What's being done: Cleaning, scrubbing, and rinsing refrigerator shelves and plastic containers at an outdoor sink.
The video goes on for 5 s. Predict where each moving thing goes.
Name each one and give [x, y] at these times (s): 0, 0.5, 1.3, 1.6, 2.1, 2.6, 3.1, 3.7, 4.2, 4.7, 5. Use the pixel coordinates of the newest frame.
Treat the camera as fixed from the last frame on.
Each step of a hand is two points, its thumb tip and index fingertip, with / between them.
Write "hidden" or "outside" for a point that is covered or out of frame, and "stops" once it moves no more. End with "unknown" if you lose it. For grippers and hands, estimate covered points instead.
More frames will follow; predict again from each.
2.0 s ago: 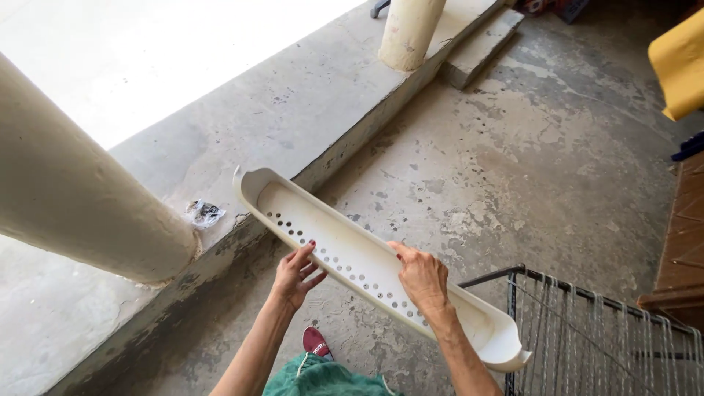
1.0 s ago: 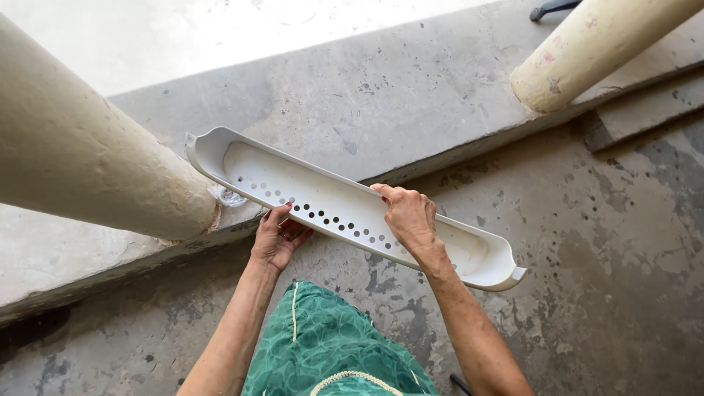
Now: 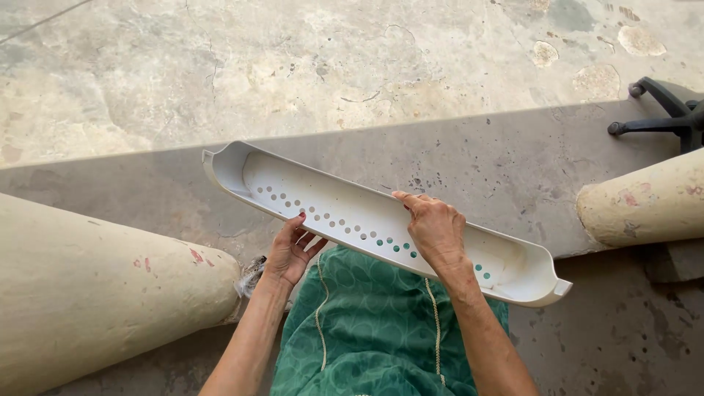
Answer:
white perforated fridge door shelf: [376, 223] [386, 130] outside outside outside outside outside outside outside outside outside
left hand: [301, 217]/[306, 215] [323, 121]/[316, 132] outside/[337, 2] outside outside outside outside outside outside outside outside
right hand: [412, 205]/[397, 192] [430, 99]/[413, 91] outside outside outside outside outside outside outside outside outside

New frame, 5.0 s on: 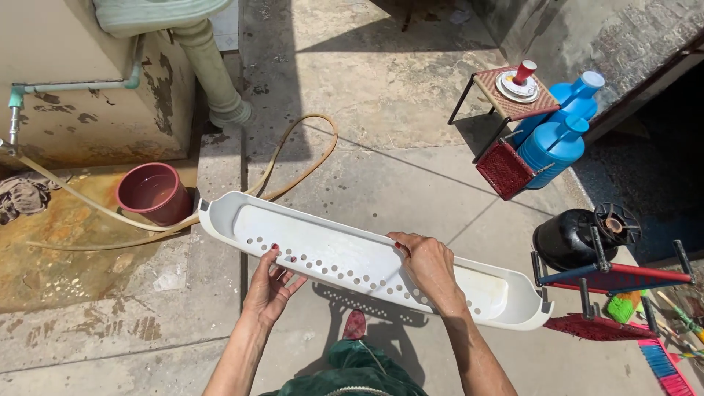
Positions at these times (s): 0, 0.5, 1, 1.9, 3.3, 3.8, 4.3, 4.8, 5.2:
white perforated fridge door shelf: [367, 261] [352, 132] [343, 45] outside outside outside outside outside outside
left hand: [275, 250]/[283, 250] [282, 119]/[290, 131] [281, 26]/[286, 41] outside [187, 27]/[193, 43] outside outside [184, 17]/[192, 32] outside
right hand: [402, 246]/[390, 236] [383, 106]/[371, 99] [362, 14]/[354, 11] outside outside outside outside outside outside

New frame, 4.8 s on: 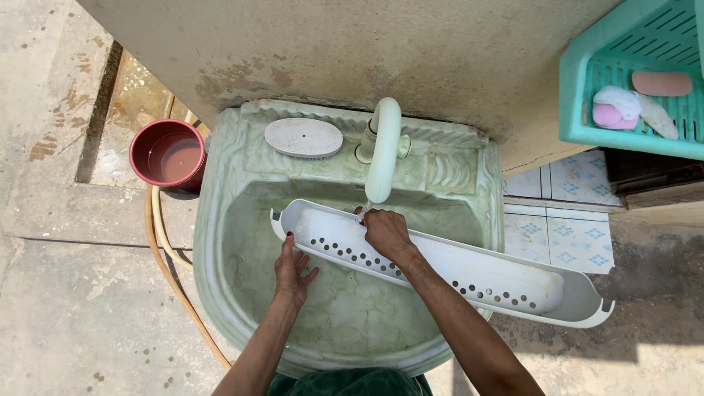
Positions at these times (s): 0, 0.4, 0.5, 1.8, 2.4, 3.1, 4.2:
white perforated fridge door shelf: [436, 265] [448, 262] [445, 259] [344, 231] [289, 210] [255, 175] [253, 173]
left hand: [291, 238]/[293, 242] [320, 212]/[309, 201] [318, 209]/[310, 195] [216, 180]/[226, 163] [327, 261]/[318, 235] [313, 248]/[303, 222] [303, 241]/[293, 217]
right hand: [373, 228]/[361, 218] [386, 221]/[373, 207] [349, 238]/[337, 211] [363, 266]/[353, 226] [341, 269]/[324, 234] [348, 256]/[335, 228] [355, 258]/[350, 253]

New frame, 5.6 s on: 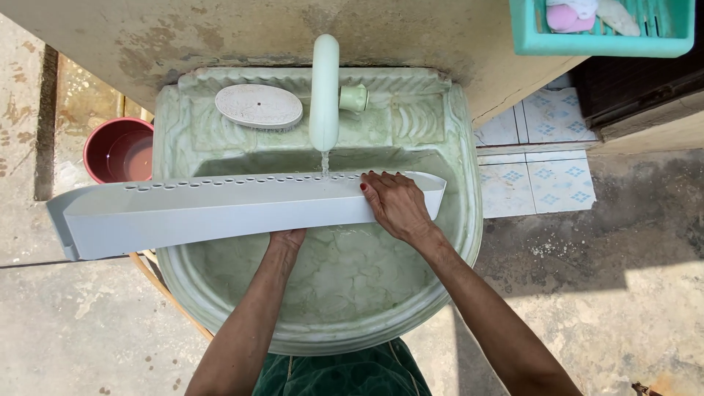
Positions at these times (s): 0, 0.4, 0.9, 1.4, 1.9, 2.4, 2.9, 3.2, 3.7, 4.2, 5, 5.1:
white perforated fridge door shelf: [253, 208] [268, 193] [191, 203] [227, 183] [341, 192] [338, 199] [390, 190] [390, 193] [411, 189] [436, 205] [418, 183] [410, 187]
left hand: [281, 191]/[290, 185] [276, 180]/[291, 165] [210, 194]/[209, 190] [260, 190]/[273, 181] [220, 202]/[251, 184] [253, 187]/[200, 210] [360, 175]/[332, 146] [353, 161]/[330, 179] [285, 162]/[273, 191] [288, 146]/[304, 163] [262, 183]/[290, 163] [271, 175]/[294, 151]
right hand: [365, 189]/[365, 173] [216, 192]/[217, 156] [353, 157]/[358, 161] [329, 185]/[331, 174] [395, 191]/[411, 169] [385, 234]/[383, 175] [431, 235]/[423, 173] [392, 245]/[399, 167] [351, 156]/[375, 183] [339, 153]/[360, 181] [297, 126]/[314, 142] [280, 148]/[296, 132]

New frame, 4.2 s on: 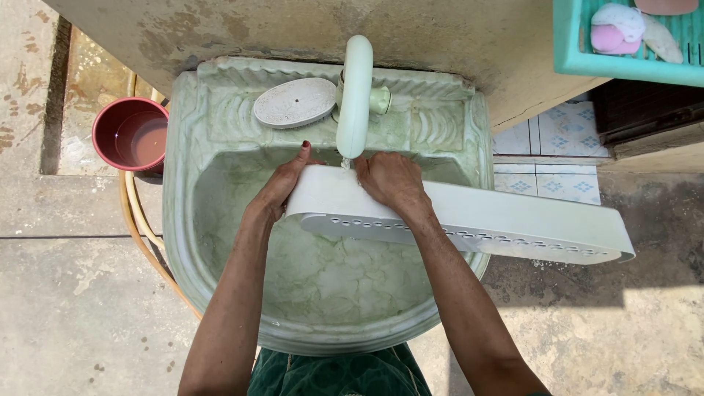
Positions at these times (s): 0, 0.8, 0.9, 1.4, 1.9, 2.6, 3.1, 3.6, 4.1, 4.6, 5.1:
white perforated fridge door shelf: [453, 218] [437, 194] [428, 197] [422, 184] [317, 200] [173, 174] [229, 197] [229, 197] [232, 196] [258, 231] [237, 291]
left hand: [306, 145]/[319, 162] [276, 179]/[306, 160] [286, 171]/[311, 148] [260, 154]/[281, 142] [241, 170]/[246, 162] [200, 166]/[176, 158] [349, 186]/[354, 177] [346, 194]/[353, 186] [305, 210]/[294, 199] [304, 255]/[287, 226] [288, 316]/[267, 272]
right hand: [357, 156]/[376, 185] [318, 125]/[333, 142] [300, 147]/[316, 131] [358, 209]/[355, 144] [323, 235]/[319, 174] [366, 213]/[353, 173] [369, 146]/[366, 132] [378, 92]/[370, 107] [371, 142]/[373, 149] [348, 212]/[364, 203] [363, 267]/[374, 230]

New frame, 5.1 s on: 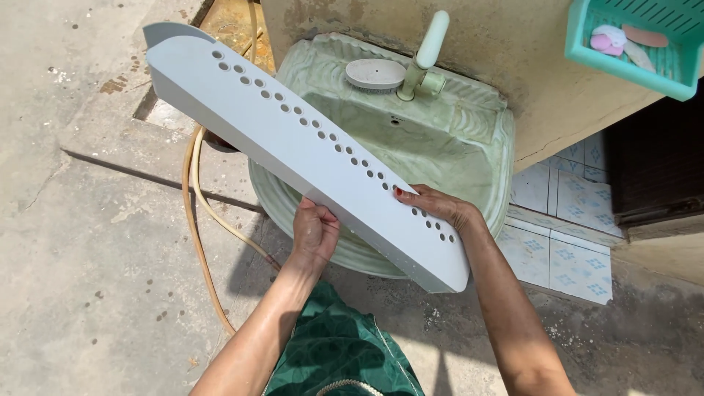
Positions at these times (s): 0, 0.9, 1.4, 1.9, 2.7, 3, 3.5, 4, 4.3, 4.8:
white perforated fridge door shelf: [313, 160] [70, 143] outside outside outside outside outside outside outside outside
left hand: [331, 216]/[326, 177] [122, 171]/[113, 163] outside outside outside outside outside outside outside outside
right hand: [399, 197]/[407, 192] [184, 154]/[198, 141] [13, 106]/[37, 110] outside outside outside outside outside outside outside

